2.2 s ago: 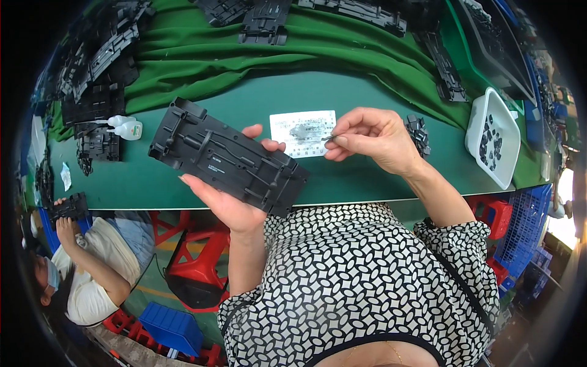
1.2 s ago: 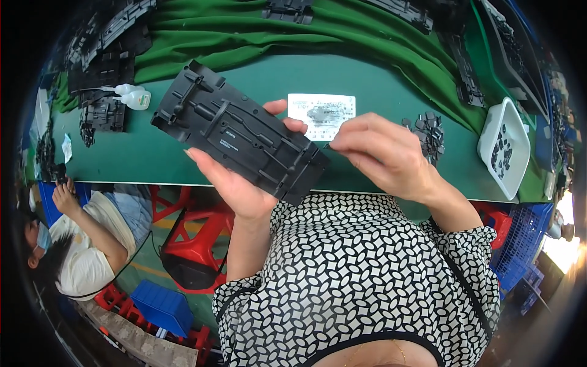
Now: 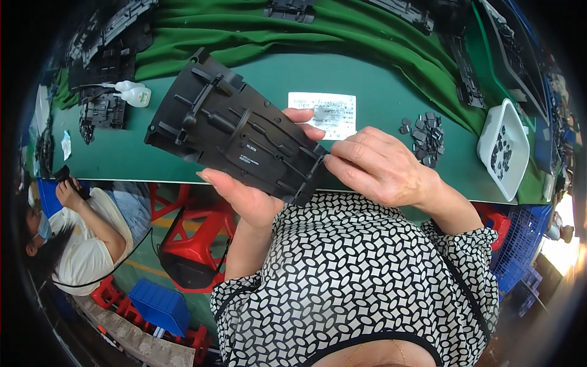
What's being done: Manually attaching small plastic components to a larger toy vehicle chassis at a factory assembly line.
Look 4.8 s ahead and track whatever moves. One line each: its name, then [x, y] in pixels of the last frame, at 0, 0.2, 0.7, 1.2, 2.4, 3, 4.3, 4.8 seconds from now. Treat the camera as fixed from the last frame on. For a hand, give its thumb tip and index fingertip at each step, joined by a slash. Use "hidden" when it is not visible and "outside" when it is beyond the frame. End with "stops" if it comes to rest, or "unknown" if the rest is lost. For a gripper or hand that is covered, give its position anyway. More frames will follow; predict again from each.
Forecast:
black plastic toy car chassis: [246, 136] [239, 143] [254, 183] [254, 180] [239, 146] [236, 130] [245, 130] [248, 126]
small black plastic tab: [324, 157] [327, 156] [338, 159] [337, 156] hidden hidden hidden hidden
small black plastic tab: hidden hidden hidden hidden hidden [447, 127] [371, 124] [362, 119]
left hand: [191, 178]/[260, 98] [182, 195]/[245, 103] [199, 248]/[301, 136] [198, 245]/[290, 128] [195, 137]/[248, 98] [188, 130]/[239, 92] [190, 142]/[243, 93] [199, 137]/[248, 90]
right hand: [349, 175]/[335, 160] [350, 159]/[342, 144] [339, 166]/[337, 174] [341, 164]/[336, 172] [320, 176]/[321, 165] [449, 133]/[451, 124] [380, 131]/[373, 118] [368, 126]/[365, 112]

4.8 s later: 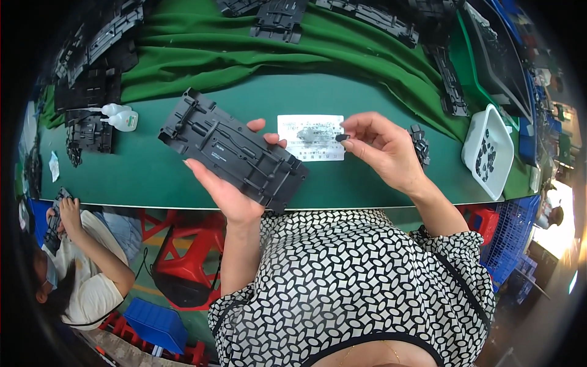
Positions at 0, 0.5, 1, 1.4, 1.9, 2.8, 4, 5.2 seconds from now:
black plastic toy car chassis: [233, 150] [232, 149] [233, 149] [234, 149] [233, 149] [250, 143] [261, 141] [240, 156]
small black plastic tab: [341, 138] [316, 132] [319, 137] [317, 131] [324, 138] [320, 195] [301, 210] [304, 207]
left hand: [187, 162]/[231, 115] [183, 164]/[237, 116] [183, 164]/[240, 116] [183, 163]/[243, 117] [184, 163]/[239, 116] [195, 143]/[259, 101] [209, 138]/[285, 105] [220, 216]/[255, 106]
right hand: [347, 144]/[343, 131] [331, 135]/[326, 127] [337, 145]/[329, 138] [329, 133]/[330, 127] [338, 140]/[339, 137] [334, 194]/[332, 188] [323, 215]/[310, 206] [308, 201]/[310, 210]

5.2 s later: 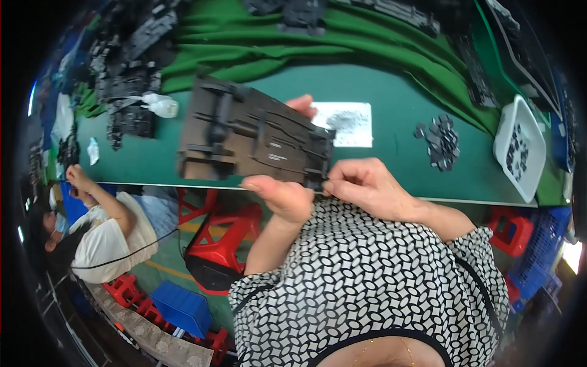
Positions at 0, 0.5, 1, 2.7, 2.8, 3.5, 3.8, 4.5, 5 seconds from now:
black plastic toy car chassis: [261, 136] [151, 44] [112, 20] hidden hidden hidden hidden hidden hidden
black plastic toy car chassis: hidden outside outside [211, 99] [209, 101] [241, 135] [251, 137] [258, 136] [256, 136]
small black plastic tab: hidden hidden hidden [440, 120] [440, 121] [416, 120] [385, 126] [342, 126] [348, 125]
left hand: [238, 182]/[279, 95] [172, 57]/[142, 44] [118, 25]/[114, 21] [185, 96]/[185, 68] [187, 101]/[190, 72] [222, 142]/[229, 105] [226, 137]/[230, 99] [212, 138]/[239, 96] [211, 140]/[243, 98]
right hand: [330, 185]/[333, 194] [364, 157]/[362, 167] [365, 144]/[362, 154] [443, 127]/[445, 119] [442, 127]/[444, 120] [426, 121]/[420, 120] [392, 128]/[385, 124] [364, 136]/[350, 125] [361, 127]/[359, 122]

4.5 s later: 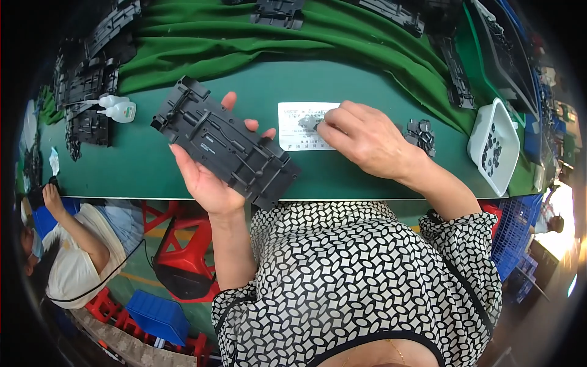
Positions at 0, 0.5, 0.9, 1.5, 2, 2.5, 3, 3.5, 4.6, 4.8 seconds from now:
black plastic toy car chassis: [225, 143] [222, 143] [220, 143] [222, 143] [223, 146] [230, 149] [233, 148] [234, 150] [248, 182] [234, 156]
small black plastic tab: [316, 128] [322, 127] [315, 126] [319, 122] [328, 131] [323, 158] [314, 177] [311, 178] [320, 175] hidden
left hand: [172, 148]/[203, 97] [170, 150]/[206, 99] [168, 152]/[212, 99] [169, 150]/[214, 99] [166, 150]/[217, 99] [168, 152]/[235, 99] [167, 162]/[241, 98] [169, 175]/[241, 98] [171, 244]/[266, 122] [152, 184]/[224, 106]
right hand: [340, 138]/[326, 127] [338, 129]/[334, 123] [336, 139]/[328, 130] [332, 121]/[334, 115] [340, 129]/[341, 129] [350, 166]/[342, 157] [340, 187]/[327, 179] [335, 189]/[329, 182] [328, 184]/[323, 192] [356, 174]/[352, 169]

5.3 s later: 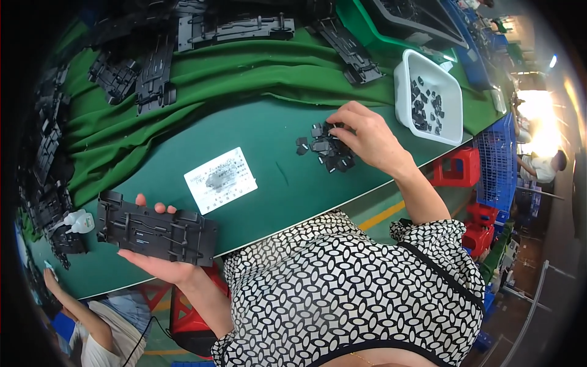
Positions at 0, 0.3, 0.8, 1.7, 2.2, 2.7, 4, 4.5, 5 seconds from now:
small black plastic tab: [328, 127] [332, 119] [312, 131] [222, 180] [216, 181] [227, 178] [222, 180] [213, 170] [224, 166]
right hand: [337, 130]/[334, 120] [340, 123]/[339, 115] [320, 132]/[312, 123] [224, 174]/[227, 167] [234, 176]/[221, 176] [240, 175]/[234, 171] [240, 180]/[227, 178] [220, 165]/[224, 161] [234, 166]/[234, 163]

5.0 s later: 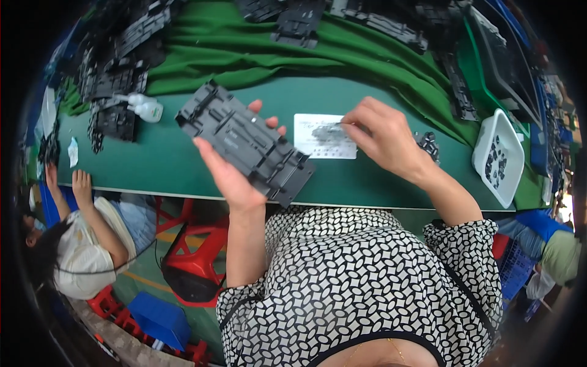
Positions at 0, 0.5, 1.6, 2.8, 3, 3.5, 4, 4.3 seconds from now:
black plastic toy car chassis: [244, 143] [260, 127] [273, 125] [244, 112] [215, 108] hidden [106, 3] hidden
small black plastic tab: [339, 124] [314, 193] [310, 192] [302, 178] hidden hidden hidden hidden
left hand: [194, 141]/[235, 101] [207, 121]/[260, 82] [220, 116]/[283, 82] [204, 150]/[254, 74] [180, 123]/[218, 75] unknown
right hand: [348, 129]/[350, 126] [333, 195]/[323, 189] [335, 200]/[321, 190] [314, 180]/[315, 187] [352, 171]/[353, 171] [386, 186]/[390, 189] stops

